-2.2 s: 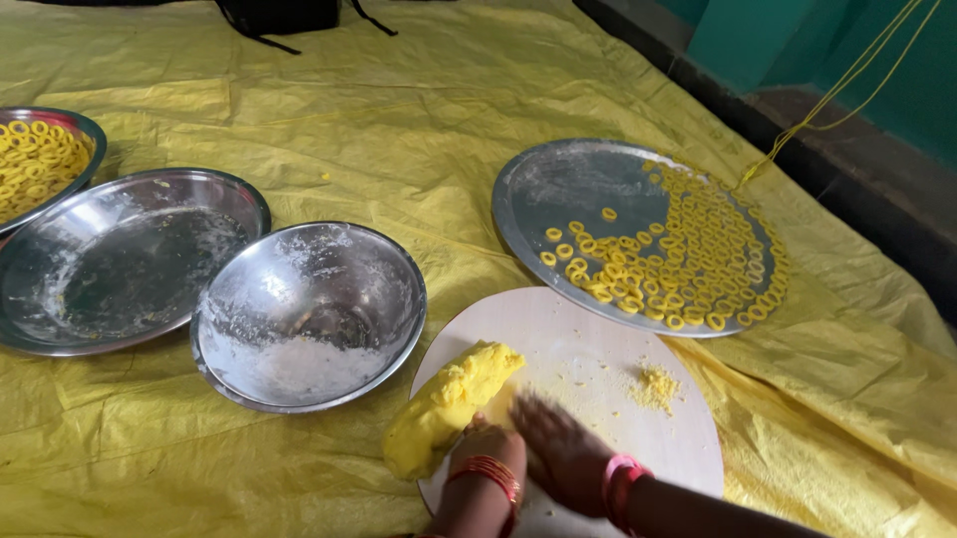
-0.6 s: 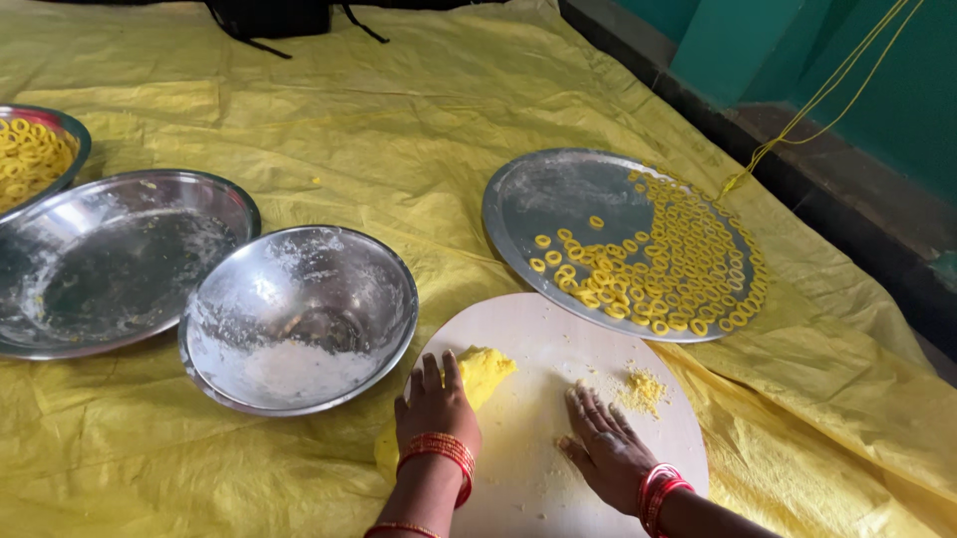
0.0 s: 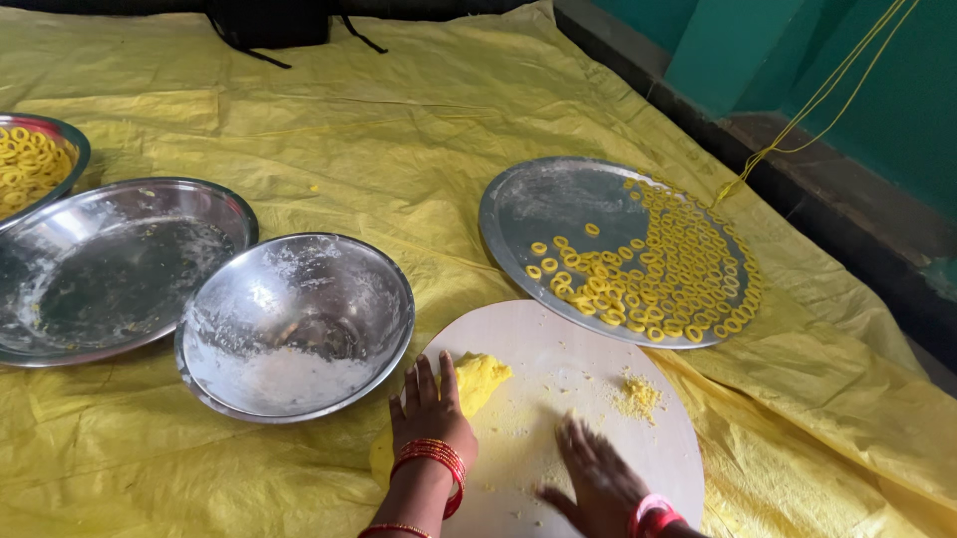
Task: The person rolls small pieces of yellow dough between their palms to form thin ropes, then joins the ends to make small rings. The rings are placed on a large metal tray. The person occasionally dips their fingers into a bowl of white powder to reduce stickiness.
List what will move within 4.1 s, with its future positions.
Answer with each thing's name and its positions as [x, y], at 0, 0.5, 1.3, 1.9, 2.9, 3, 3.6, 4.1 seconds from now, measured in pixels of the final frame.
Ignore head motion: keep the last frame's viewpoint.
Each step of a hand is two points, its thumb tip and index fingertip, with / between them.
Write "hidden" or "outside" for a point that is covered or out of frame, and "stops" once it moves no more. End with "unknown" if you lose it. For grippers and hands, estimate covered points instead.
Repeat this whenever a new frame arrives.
right hand: [539, 488]/[565, 422] [554, 477]/[550, 454] [563, 438]/[565, 410] [543, 526]/[517, 497] [487, 469]/[484, 417] [515, 509]/[488, 464] outside [558, 461]/[563, 462]

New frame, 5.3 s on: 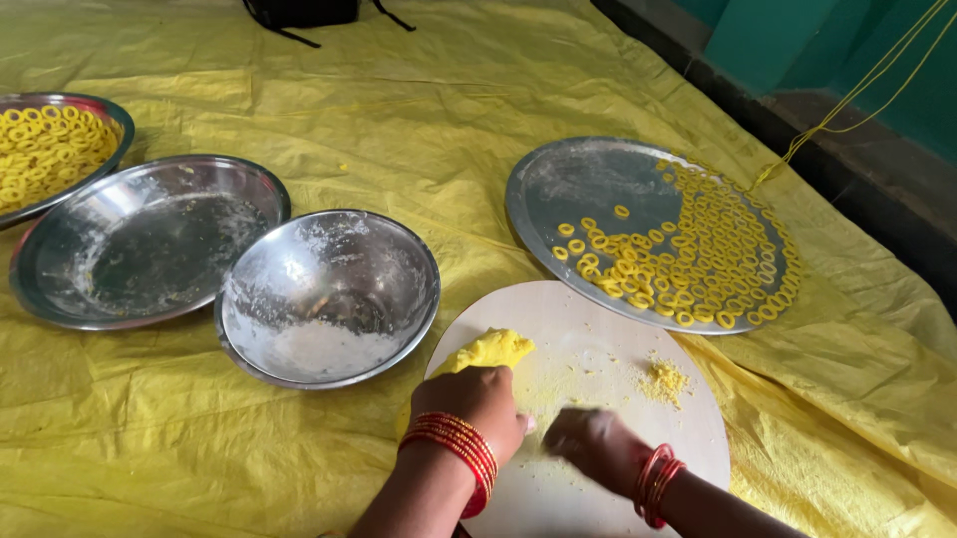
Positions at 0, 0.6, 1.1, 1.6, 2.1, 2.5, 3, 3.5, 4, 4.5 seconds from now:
left hand: [529, 420]/[497, 401] [504, 370]/[480, 350] [515, 366]/[487, 338] [520, 367]/[491, 337] [519, 366]/[490, 335] [517, 360]/[488, 325] [496, 347]/[477, 318] [505, 405]/[462, 340] [492, 398]/[469, 357] [504, 398]/[462, 335]
right hand: [557, 446]/[551, 447] [485, 447]/[470, 442] [580, 409]/[574, 408] [557, 401]/[550, 398] [543, 437]/[532, 388] [501, 480]/[535, 413] [527, 481]/[538, 403] [570, 413]/[557, 407] [621, 383]/[614, 355] [551, 417]/[571, 363]

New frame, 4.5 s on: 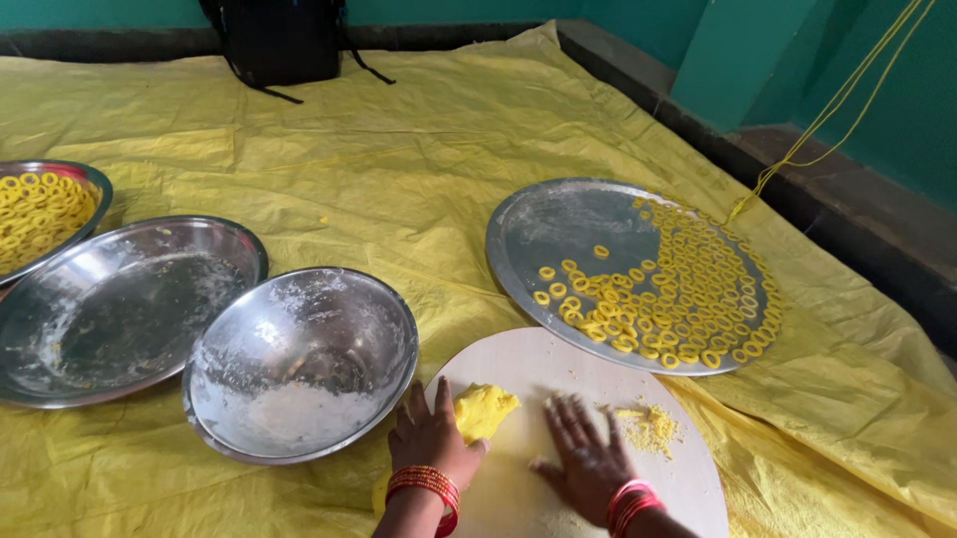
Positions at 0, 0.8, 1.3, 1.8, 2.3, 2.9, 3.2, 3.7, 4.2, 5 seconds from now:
large yellow dough log: [444, 444] [446, 441] [463, 463] [464, 472] [463, 469] [465, 469] [460, 468] [441, 456] [428, 461] [428, 461]
small yellow dough piece: hidden hidden hidden hidden [576, 418] [545, 424] [574, 405] [584, 427] [588, 428] hidden
left hand: [482, 443]/[438, 377] [485, 452]/[436, 390] [492, 480]/[485, 413] [502, 470]/[494, 410] [512, 486]/[479, 404] [490, 461]/[489, 421] [493, 475]/[483, 422] [497, 454]/[450, 367] [575, 373]/[525, 353] [589, 390]/[620, 398]
right hand: [532, 461]/[552, 401] [653, 406]/[671, 383] [554, 418]/[543, 410] [540, 454]/[538, 426] [581, 420]/[581, 402] [547, 432]/[545, 411] [581, 407]/[575, 397] [583, 426]/[575, 413] [598, 427]/[583, 404] [651, 376]/[616, 366]

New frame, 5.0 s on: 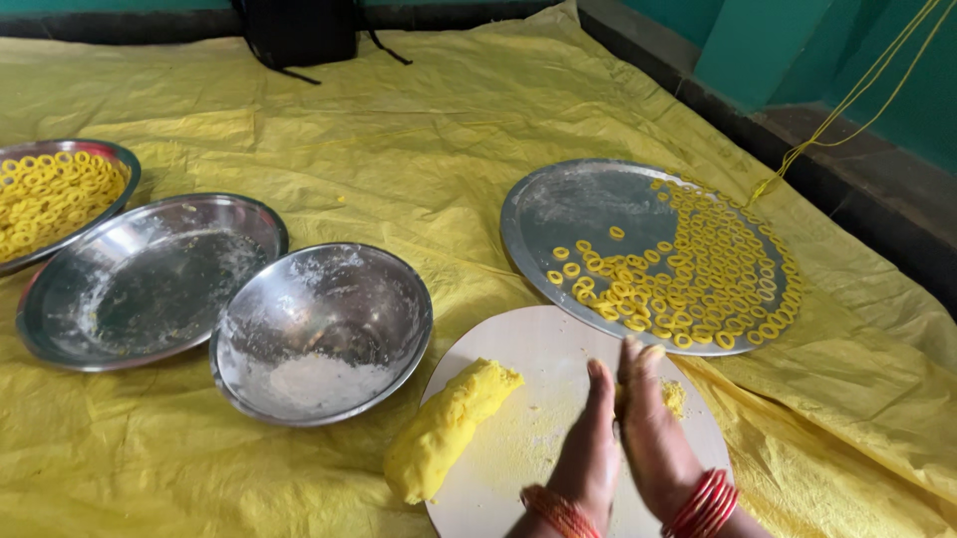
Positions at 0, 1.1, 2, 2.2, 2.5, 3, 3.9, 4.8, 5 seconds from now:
small yellow dough piece: hidden [529, 400] [522, 409] [528, 425] [523, 429] [516, 435] [522, 410] [563, 414] [560, 405]
left hand: [592, 368]/[623, 379] [470, 335]/[521, 341] [438, 352]/[535, 340] [456, 365]/[546, 356] [447, 365]/[533, 360] [422, 365]/[513, 344] [447, 373]/[540, 353] [547, 407]/[550, 414] [547, 399]/[549, 404]
right hand: [652, 354]/[619, 347] [541, 452]/[530, 393] [622, 384]/[555, 365] [549, 453]/[551, 395] [523, 492]/[522, 410] [571, 457]/[556, 404] [529, 459]/[545, 378] [564, 423]/[559, 396] [564, 416]/[563, 398]

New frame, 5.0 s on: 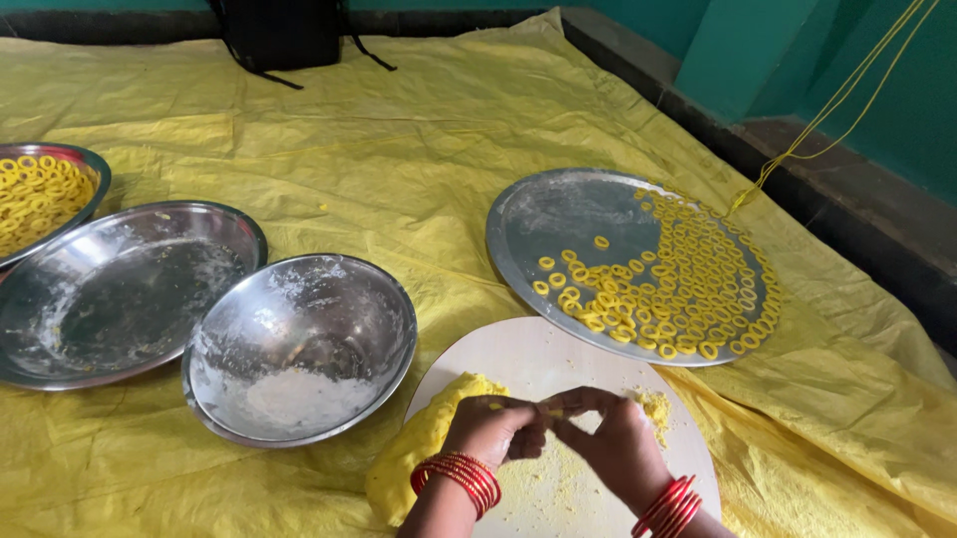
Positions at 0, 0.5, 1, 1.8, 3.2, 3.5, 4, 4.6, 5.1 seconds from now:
small yellow dough piece: [552, 414] [464, 341] [490, 381] [573, 442] hidden [507, 435] [488, 435] [497, 438] [508, 422]
left hand: [539, 408]/[541, 413] [460, 339]/[459, 334] [487, 368]/[491, 361] [563, 419]/[567, 440] [430, 386]/[524, 370] [418, 373]/[506, 342] [418, 377]/[500, 345] [404, 374]/[490, 338] [449, 380]/[538, 358]
right hand: [557, 426]/[555, 407] [507, 397]/[514, 390] [504, 417]/[508, 367] [589, 427]/[577, 425] [501, 499]/[508, 416] [559, 488]/[556, 411] [521, 489]/[493, 436] [585, 452]/[553, 420] [517, 479]/[532, 394]

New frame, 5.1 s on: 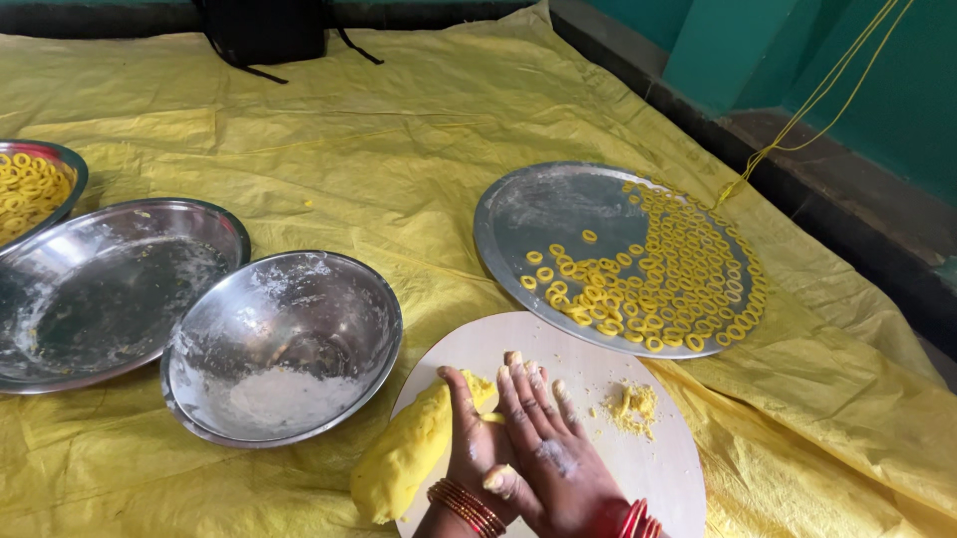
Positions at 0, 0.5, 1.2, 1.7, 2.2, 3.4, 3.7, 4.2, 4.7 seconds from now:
small yellow dough piece: [495, 418] [483, 425] [489, 414] [491, 403] [488, 409] [529, 431] [533, 420] [533, 442] [537, 441]
left hand: [435, 377]/[525, 354] [420, 376]/[503, 348] [425, 368]/[509, 340] [417, 361]/[505, 329] [417, 362]/[506, 334] [518, 421]/[527, 424] [509, 404]/[517, 405] [517, 420]/[522, 421] [526, 421]/[533, 427]
right hand: [504, 475]/[518, 390] [496, 497]/[505, 407] [498, 502]/[512, 403] [507, 486]/[522, 394] [504, 491]/[518, 391] [566, 444]/[560, 436] [562, 434]/[553, 425] [554, 436]/[540, 426] [562, 419]/[547, 413]

